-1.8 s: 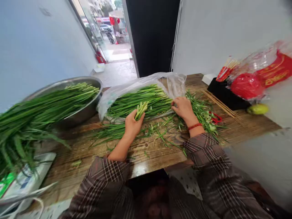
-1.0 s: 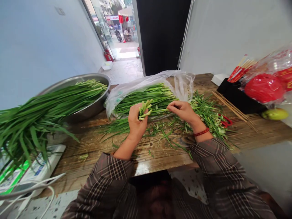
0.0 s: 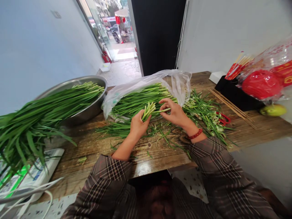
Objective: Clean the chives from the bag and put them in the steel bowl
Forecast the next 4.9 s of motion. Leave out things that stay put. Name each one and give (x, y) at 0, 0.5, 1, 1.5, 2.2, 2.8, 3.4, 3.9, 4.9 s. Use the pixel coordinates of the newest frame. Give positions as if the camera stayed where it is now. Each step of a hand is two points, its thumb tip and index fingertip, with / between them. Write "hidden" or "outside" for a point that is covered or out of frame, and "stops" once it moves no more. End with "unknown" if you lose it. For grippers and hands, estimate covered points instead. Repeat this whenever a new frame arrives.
bunch of green chives: (131, 124) (130, 124) (131, 125) (130, 125) (130, 125) (130, 125) (130, 124) (129, 125) (121, 118)
left hand: (150, 115)/(150, 115) (149, 115)/(148, 117) (151, 118)/(151, 118) (149, 115)/(148, 117) (150, 116)/(150, 116) (148, 114)/(148, 116) (148, 115)/(147, 116) (148, 115)/(147, 116) (137, 112)/(135, 106)
right hand: (163, 114)/(159, 104) (179, 99)/(177, 97) (156, 114)/(156, 114) (166, 107)/(165, 105) (160, 110)/(161, 111) (176, 95)/(174, 102) (159, 107)/(159, 111) (165, 102)/(165, 101) (178, 97)/(175, 96)

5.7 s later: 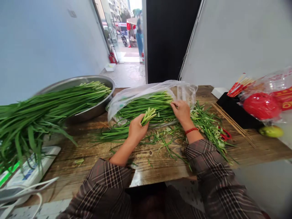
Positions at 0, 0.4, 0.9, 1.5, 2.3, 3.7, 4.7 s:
left hand: (148, 120)/(149, 118) (147, 116)/(147, 115) (156, 123)/(157, 122) (155, 124)/(155, 124) (153, 122)/(153, 122) (153, 122)/(153, 124) (152, 121)/(151, 118)
right hand: (171, 103)/(170, 103) (176, 110)/(174, 111) (164, 117)/(163, 118) (159, 124)/(159, 115) (169, 118)/(169, 120) (164, 116)/(163, 115) (166, 118)/(167, 121)

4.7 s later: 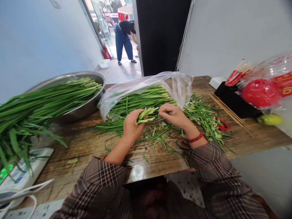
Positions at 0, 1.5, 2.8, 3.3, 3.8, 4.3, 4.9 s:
left hand: (146, 117)/(145, 113) (146, 117)/(145, 119) stops
right hand: (160, 112)/(161, 115) (163, 102)/(163, 109) (153, 116)/(152, 119) (160, 105)/(160, 109) (156, 117)/(157, 113) (153, 116)/(154, 119) (166, 103)/(165, 112)

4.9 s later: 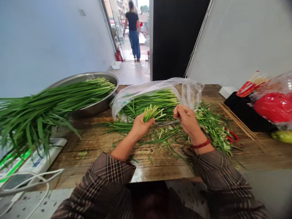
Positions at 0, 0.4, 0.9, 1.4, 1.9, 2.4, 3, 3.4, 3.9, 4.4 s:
bunch of green chives: (134, 125) (134, 124) (135, 125) (134, 125) (133, 124) (133, 124) (134, 123) (133, 123) (198, 96) (238, 149)
left hand: (155, 119)/(154, 122) (156, 119)/(154, 122) (155, 124)/(156, 123) (156, 123)/(154, 126) (153, 119)/(154, 117) (149, 123)/(153, 122) (151, 120)/(152, 116) (151, 119)/(152, 113) (136, 115)/(140, 110) (131, 106)/(129, 96)
right hand: (176, 107)/(174, 116) (163, 119)/(163, 116) (163, 117)/(163, 114) (168, 113)/(165, 114) (161, 120)/(159, 116) (170, 112)/(167, 112) (144, 129)/(147, 115) (145, 111)/(144, 110) (266, 57)/(261, 71) unknown

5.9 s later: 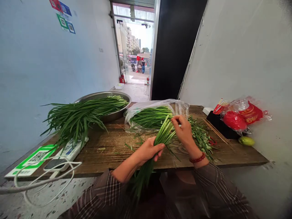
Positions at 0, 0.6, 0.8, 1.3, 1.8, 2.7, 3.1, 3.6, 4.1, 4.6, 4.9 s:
bunch of green chives: (154, 151) (135, 122) (138, 121) (136, 122) (138, 125) (136, 126) (136, 126) (131, 127) (131, 124) stops
left hand: (168, 145)/(161, 149) (133, 99)/(135, 103) (133, 98)/(136, 103) (128, 100)/(131, 104) (132, 104)/(134, 108) (127, 106)/(129, 109) (127, 108)/(129, 111) (119, 108)/(121, 112) (122, 108)/(124, 113) stops
right hand: (173, 119)/(172, 121) (173, 123)/(165, 121) (164, 125)/(154, 120) (162, 128)/(159, 129) (157, 132)/(153, 133) (161, 145)/(159, 145) (165, 142)/(160, 139) (175, 138)/(173, 132) (159, 147)/(157, 152) (149, 153)/(151, 154) (149, 154)/(154, 149)

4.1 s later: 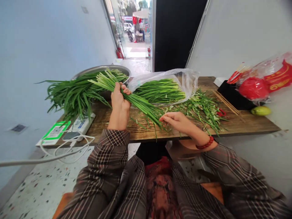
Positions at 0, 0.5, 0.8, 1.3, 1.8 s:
left hand: (118, 79)/(121, 85) (119, 79)/(121, 86) (119, 80)/(121, 85) (119, 82)/(122, 85) (114, 84)/(116, 87)
right hand: (162, 118)/(161, 123) (152, 124)/(155, 125) (152, 126)/(157, 121) (160, 115)/(162, 121) (175, 106)/(171, 107)

